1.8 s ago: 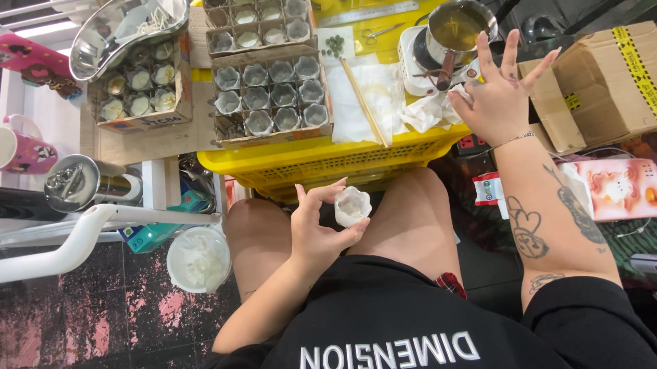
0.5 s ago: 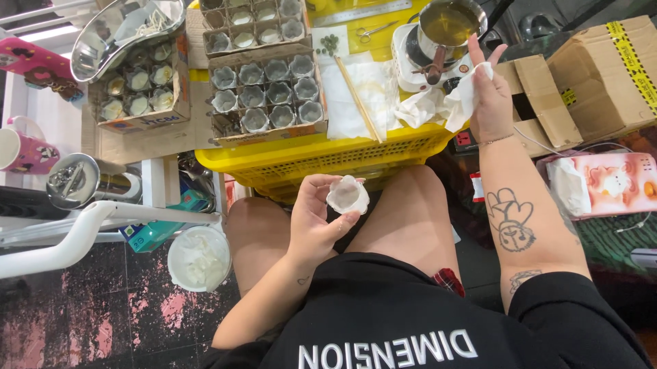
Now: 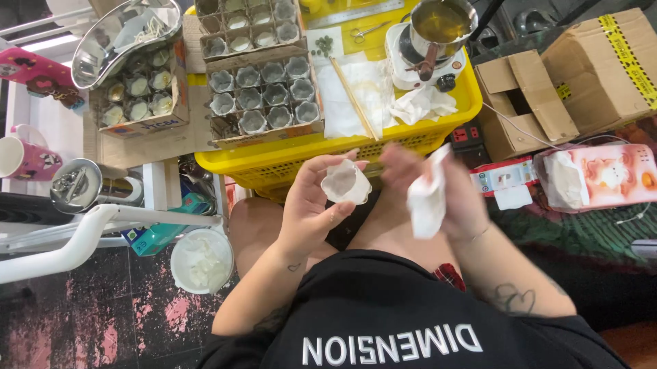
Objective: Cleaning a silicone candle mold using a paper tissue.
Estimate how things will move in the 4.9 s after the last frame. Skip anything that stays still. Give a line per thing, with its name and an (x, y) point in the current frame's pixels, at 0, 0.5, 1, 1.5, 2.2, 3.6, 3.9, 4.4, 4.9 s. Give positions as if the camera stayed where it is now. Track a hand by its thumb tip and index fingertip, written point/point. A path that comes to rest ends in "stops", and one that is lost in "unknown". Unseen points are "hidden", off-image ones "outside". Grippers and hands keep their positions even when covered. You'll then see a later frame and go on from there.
translucent flower-shaped candle mold: (345, 182) (329, 192) (359, 212) (357, 209) (343, 196) (233, 153) (201, 115) (223, 127) (226, 128)
crumpled white paper tissue: (428, 195) (375, 198) (374, 219) (397, 186) (381, 220) (399, 189) (400, 194) (408, 184) (413, 183)
left hand: (351, 203)/(337, 159) (321, 210)/(321, 172) (371, 224)/(349, 199) (369, 220)/(346, 196) (359, 209)/(332, 187) (252, 158)/(217, 145) (219, 117)/(185, 110) (237, 127)/(201, 113) (199, 102)/(195, 88)
right hand: (445, 147)/(422, 176) (382, 180)/(373, 159) (382, 185)/(351, 180) (419, 167)/(397, 153) (392, 207)/(375, 190) (415, 168)/(389, 176) (397, 189)/(389, 182) (405, 178)/(402, 174) (409, 177)/(406, 173)

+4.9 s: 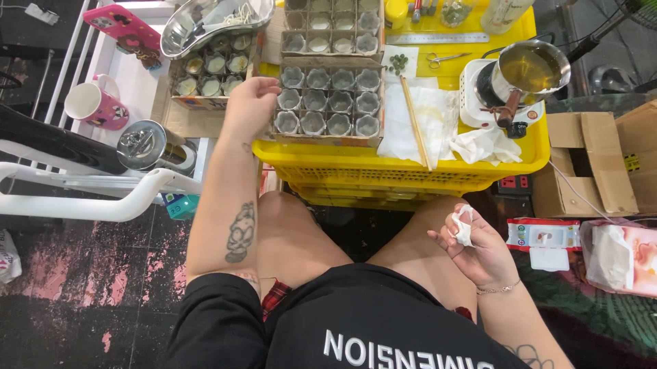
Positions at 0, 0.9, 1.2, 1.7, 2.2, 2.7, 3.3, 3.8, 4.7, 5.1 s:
translucent flower-shaped candle mold: (289, 99) (289, 99) (289, 99) (289, 99) (289, 99) (289, 99) (289, 99) (289, 99) (292, 93) (381, 150)
crumpled white paper tissue: (463, 225) (482, 250) (491, 262) (489, 253) (484, 253) (487, 252) (456, 245) (448, 247) (460, 245) (455, 252)
left hand: (272, 94)/(272, 80) (453, 121)/(514, 80) (454, 107)/(518, 70) (447, 105)/(510, 80) (452, 117)/(518, 83) (448, 129)/(502, 90) (345, 129)/(355, 115) (303, 111)/(276, 97) (303, 105)/(272, 85) (377, 168)/(369, 131)
right hand: (460, 219)/(458, 214) (492, 240)/(477, 232) (501, 253)/(486, 246) (499, 244)/(484, 236) (492, 244)/(478, 236) (495, 243)/(480, 235) (464, 233)/(449, 227) (455, 239)/(442, 232) (468, 235)/(455, 230) (469, 235)/(453, 234)

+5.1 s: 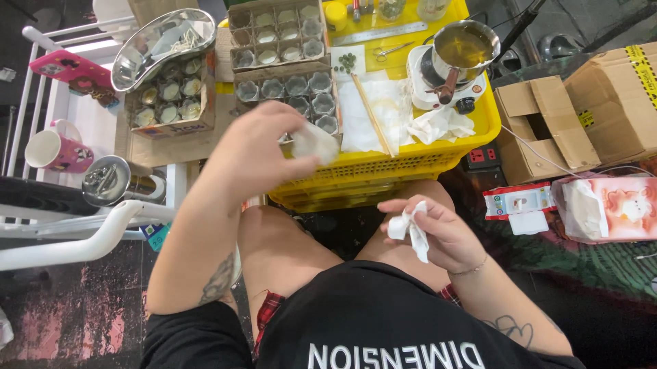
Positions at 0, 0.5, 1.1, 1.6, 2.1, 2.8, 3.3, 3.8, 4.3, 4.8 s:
translucent flower-shaped candle mold: (315, 144) (366, 200) (358, 208) (348, 195) (355, 188) (358, 196) (357, 196) (359, 196) (358, 194) (354, 192)
crumpled white paper tissue: (410, 229) (396, 197) (393, 200) (402, 279) (424, 253) (401, 269) (404, 266) (405, 268) (406, 270) (451, 264)
left hand: (314, 161)/(301, 128) (372, 226)/(366, 178) (366, 227)/(351, 184) (360, 213)/(337, 172) (365, 205)/(346, 170) (364, 211)/(349, 176) (364, 208)/(348, 173) (366, 211)/(349, 173) (364, 210)/(348, 172) (363, 205)/(346, 172)
right hand: (419, 209)/(405, 212) (412, 178)/(386, 160) (413, 179)/(388, 169) (400, 262)/(420, 275) (425, 226)/(428, 241) (393, 247)/(410, 263) (400, 240)/(410, 256) (402, 241)/(412, 259) (404, 242)/(415, 262) (460, 228)/(461, 250)

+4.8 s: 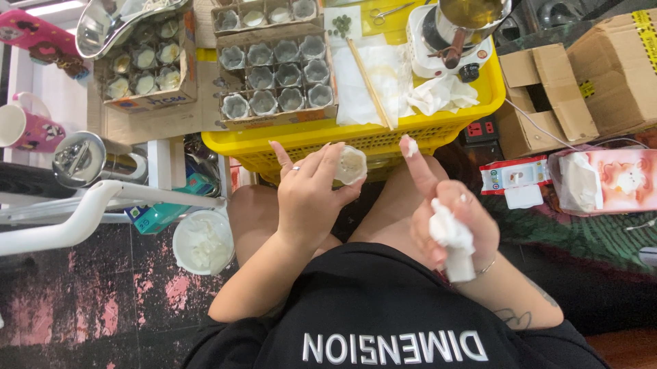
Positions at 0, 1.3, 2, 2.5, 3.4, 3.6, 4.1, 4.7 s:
crumpled white paper tissue: (452, 238) hidden hidden (482, 105) (449, 95) (449, 93) (442, 88) (446, 92)
right hand: (462, 200)/(462, 223) (481, 81)/(485, 90) (478, 81)/(494, 93) (464, 87)/(479, 91) (454, 43)/(431, 71) (445, 54)/(446, 72) (441, 48)/(439, 67) (454, 50)/(445, 73)

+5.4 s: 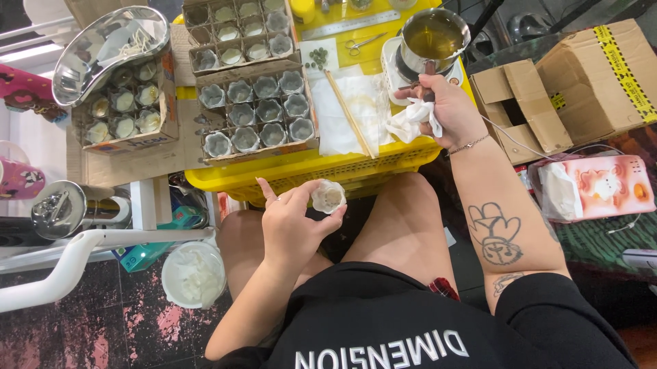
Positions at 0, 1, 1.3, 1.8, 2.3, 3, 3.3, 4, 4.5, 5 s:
translucent flower-shaped candle mold: (327, 197) (321, 201) (326, 211) (323, 233) (337, 241) (342, 225) (320, 224) (320, 217) (324, 218) (327, 221)
crumpled white paper tissue: (422, 116) (450, 199) (432, 250) (406, 331) (397, 320) (434, 310) (459, 185) hidden hidden (455, 111)
steel melting pot with brown handle: (434, 40) (432, 62) stops
left hand: (342, 210)/(320, 184) (328, 215)/(307, 183) (332, 231)/(317, 188) (328, 265)/(322, 206) (346, 260)/(330, 220) (350, 243)/(332, 205) (329, 238)/(308, 206) (333, 228)/(309, 198) (335, 229)/(312, 199) (338, 232)/(317, 198)
right hand: (426, 74)/(413, 95) (455, 145)/(438, 180) (445, 187)/(431, 233) (403, 314)/(426, 316) (377, 304)/(406, 307) (414, 272)/(429, 288) (462, 153)/(473, 171) (451, 98)/(457, 106) (457, 101)/(463, 110) (450, 83)/(454, 94)

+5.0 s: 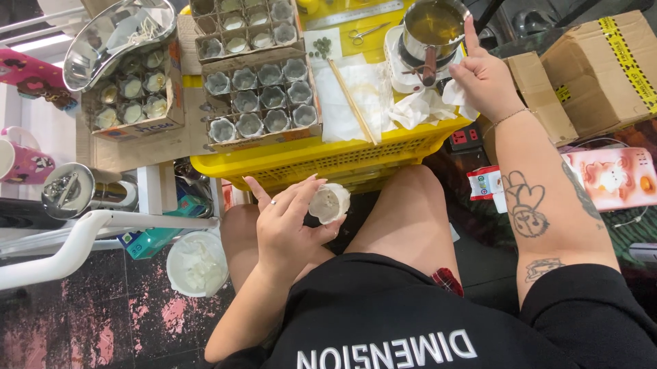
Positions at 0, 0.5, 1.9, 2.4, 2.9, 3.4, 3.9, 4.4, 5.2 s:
translucent flower-shaped candle mold: (328, 203) (339, 212) (335, 192) (330, 188) (333, 192) (337, 206) (335, 215) (328, 215) (328, 213)
crumpled white paper tissue: (458, 98) (457, 115) (429, 263) (415, 284) (425, 273) (437, 257) (437, 257) (476, 261) hidden
left hand: (339, 215)/(318, 180) (346, 223)/(330, 188) (330, 207)/(329, 176) (347, 202)/(315, 177) (351, 207)/(321, 178) (344, 221)/(332, 188) (336, 234)/(333, 202) (333, 234)/(324, 203) (339, 231)/(318, 204)
right hand: (453, 70)/(457, 81) (454, 99)/(469, 106) (422, 212)/(430, 249) (409, 239)/(417, 267) (414, 221)/(423, 253) (418, 206)/(430, 238) (412, 207)/(426, 240) (454, 209)/(467, 243) (450, 79)/(458, 80)

